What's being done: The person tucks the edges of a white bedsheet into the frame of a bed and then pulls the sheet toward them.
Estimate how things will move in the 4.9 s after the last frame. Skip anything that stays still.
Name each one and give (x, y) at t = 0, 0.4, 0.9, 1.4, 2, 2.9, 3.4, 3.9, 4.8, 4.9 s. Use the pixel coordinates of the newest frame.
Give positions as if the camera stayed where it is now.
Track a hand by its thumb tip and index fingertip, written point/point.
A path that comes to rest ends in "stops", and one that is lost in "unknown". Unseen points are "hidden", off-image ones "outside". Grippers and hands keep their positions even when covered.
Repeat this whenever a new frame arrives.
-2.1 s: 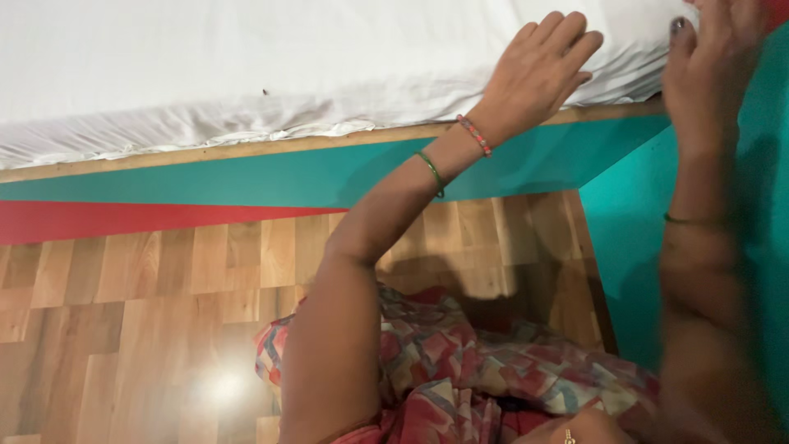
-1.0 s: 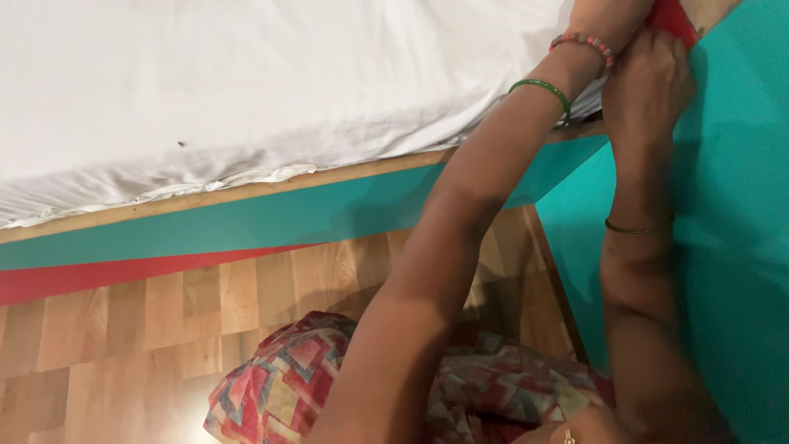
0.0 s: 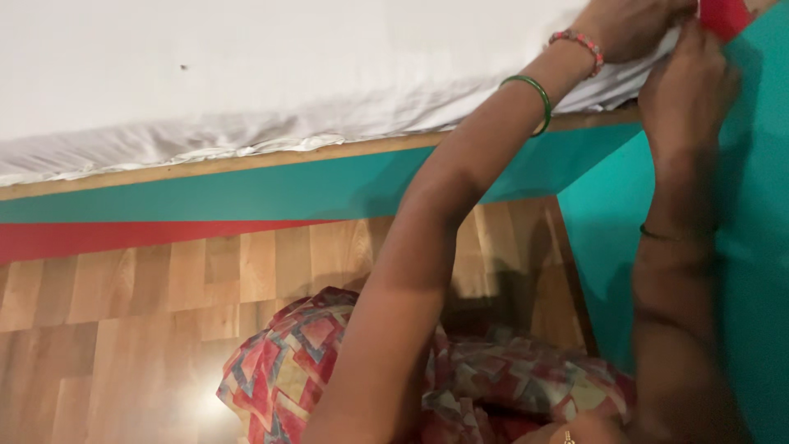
white bedsheet: (308, 68) (307, 72) (322, 66) (342, 76) (320, 69) (290, 81) (291, 79) (276, 79) stops
right hand: (679, 63)/(690, 34) (659, 76)/(701, 43) (631, 97)/(628, 102) (607, 117)/(612, 121) (514, 145)/(505, 117) (459, 115)/(450, 108) (458, 110)/(449, 116) (403, 140)/(390, 120) (396, 133)/(385, 133) (393, 133)/(386, 134)

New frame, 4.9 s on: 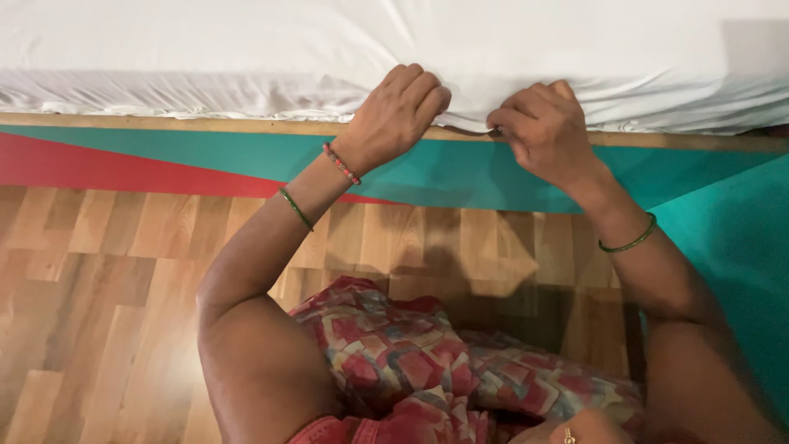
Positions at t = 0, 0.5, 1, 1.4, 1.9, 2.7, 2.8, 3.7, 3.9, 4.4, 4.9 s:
white bedsheet: (401, 54) (433, 54) (409, 48) (403, 50) (375, 48) (392, 50) (392, 52) (397, 59) (395, 57) (408, 60) (416, 57)
left hand: (433, 111)/(439, 100) (414, 96)/(422, 56) (398, 77)/(387, 64) (393, 98)/(381, 88) (349, 80)/(342, 58) (396, 84)/(370, 76) (410, 113)/(388, 92) (411, 124)/(421, 113) (421, 135)/(429, 120) (452, 136)/(434, 124) (488, 151)/(499, 129)
right hand: (501, 126)/(495, 126) (459, 133)/(456, 93) (435, 77)/(434, 80) (428, 92)/(429, 92) (399, 99)/(393, 75) (419, 117)/(410, 101) (433, 118)/(429, 99) (482, 118)/(472, 117) (474, 126)/(467, 119) (463, 153)/(458, 121) (536, 146)/(539, 127)

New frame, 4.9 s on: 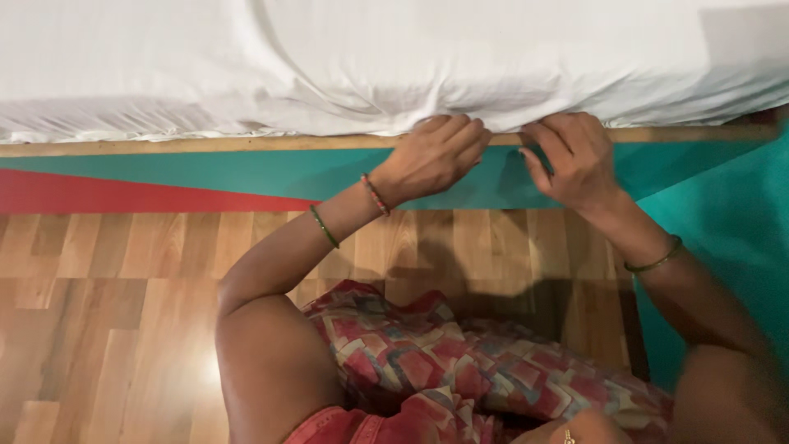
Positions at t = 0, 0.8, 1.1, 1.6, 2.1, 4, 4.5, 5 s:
white bedsheet: (394, 64) (403, 62) (402, 64) (404, 60) (400, 70) (290, 92) (210, 84) (205, 91)
left hand: (474, 157)/(483, 134) (506, 150)/(507, 129) (516, 170)/(530, 131) (549, 152)/(555, 139) (558, 165)/(565, 139) (400, 57)/(393, 49) (319, 69)/(290, 19) (327, 77)/(311, 39)
right hand: (523, 148)/(524, 129) (514, 147)/(525, 122) (586, 147)/(593, 128) (566, 142)/(577, 122) (572, 133)/(579, 128) (401, 90)/(390, 65) (319, 99)/(308, 54) (335, 102)/(324, 56)

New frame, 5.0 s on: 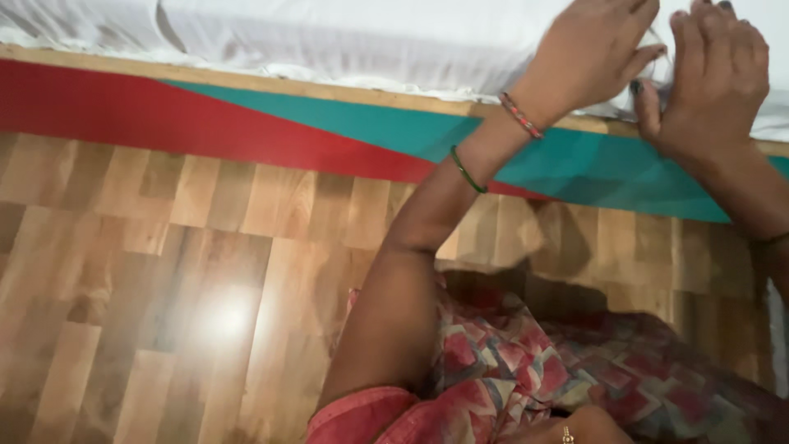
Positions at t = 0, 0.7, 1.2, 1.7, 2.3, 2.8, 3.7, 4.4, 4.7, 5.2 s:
white bedsheet: (462, 47) (574, 27) (555, 36) (540, 41) (550, 33) (550, 42) (538, 44) (538, 44) (524, 48) (533, 46)
left hand: (657, 53)/(650, 7) (549, 52)/(539, 38) (530, 90)/(531, 73) (553, 129)/(567, 109) (576, 133)/(579, 120) (581, 152)/(601, 116) (619, 144)/(632, 117) (649, 139)/(664, 120) (651, 140)/(663, 120) (531, 144)/(556, 107)
right hand: (652, 83)/(680, 30) (602, 67)/(598, 71) (579, 93)/(578, 91) (606, 121)/(609, 118) (596, 124)/(604, 112) (641, 134)/(635, 126) (630, 129)/(643, 124) (678, 128)/(682, 121) (681, 123)/(685, 124) (585, 161)/(579, 135)

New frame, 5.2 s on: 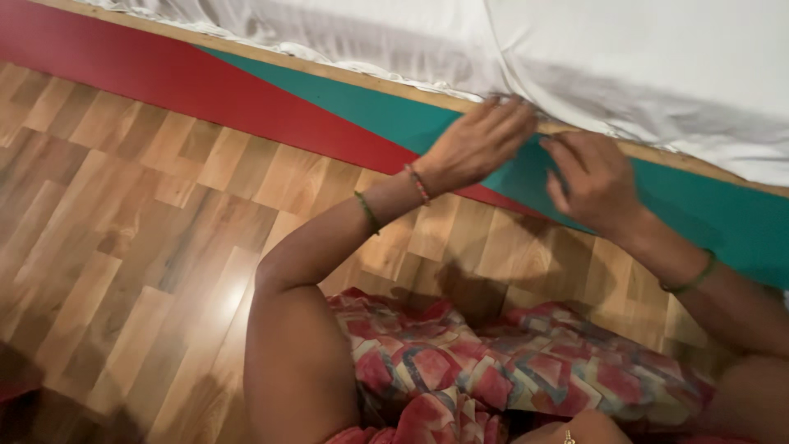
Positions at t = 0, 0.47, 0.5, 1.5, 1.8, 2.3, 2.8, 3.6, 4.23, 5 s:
white bedsheet: (518, 55) (519, 45) (519, 45) (525, 45) (517, 48) (527, 43) (564, 45) (530, 41) (520, 32) (504, 35)
left hand: (513, 149)/(536, 116) (484, 129)/(490, 91) (485, 130)/(490, 92) (499, 154)/(520, 107) (509, 149)/(517, 116) (487, 124)/(497, 99) (442, 40)/(437, 26) (379, 30)/(377, 7) (375, 53)/(364, 40) (411, 94)/(407, 79)
right hand: (555, 169)/(548, 141) (493, 133)/(494, 103) (494, 132)/(494, 105) (530, 146)/(533, 113) (524, 142)/(533, 119) (523, 144)/(518, 114) (470, 50)/(468, 42) (423, 72)/(419, 42) (420, 66)/(420, 62) (465, 109)/(459, 98)

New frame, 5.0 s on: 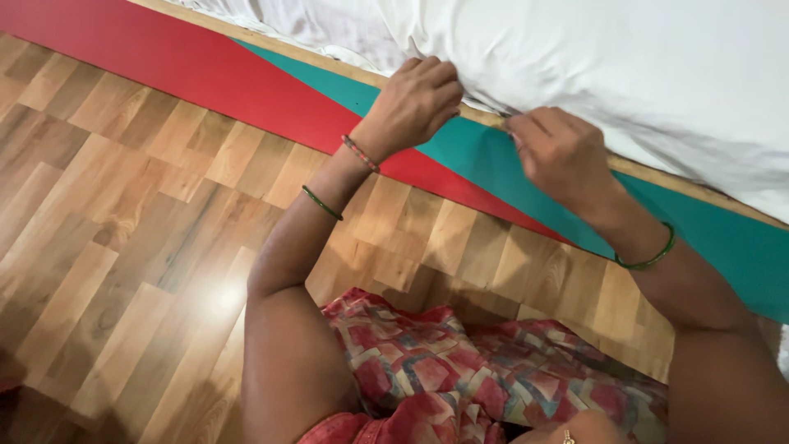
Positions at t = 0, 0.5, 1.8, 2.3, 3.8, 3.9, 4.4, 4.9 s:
white bedsheet: (567, 62) (563, 63) (573, 64) (580, 70) (576, 73) (571, 73) (565, 72) (586, 70)
left hand: (458, 111)/(457, 96) (483, 131)/(489, 89) (523, 156)/(531, 116) (523, 150)/(530, 118) (557, 181)/(584, 143) (569, 185)/(600, 149) (594, 173)/(606, 157) (592, 184)/(617, 151)
right hand: (517, 131)/(513, 121) (500, 142)/(501, 101) (536, 159)/(543, 122) (526, 158)/(537, 121) (618, 184)/(626, 157) (626, 181)/(637, 152) (603, 169)/(625, 161) (620, 184)/(631, 160)

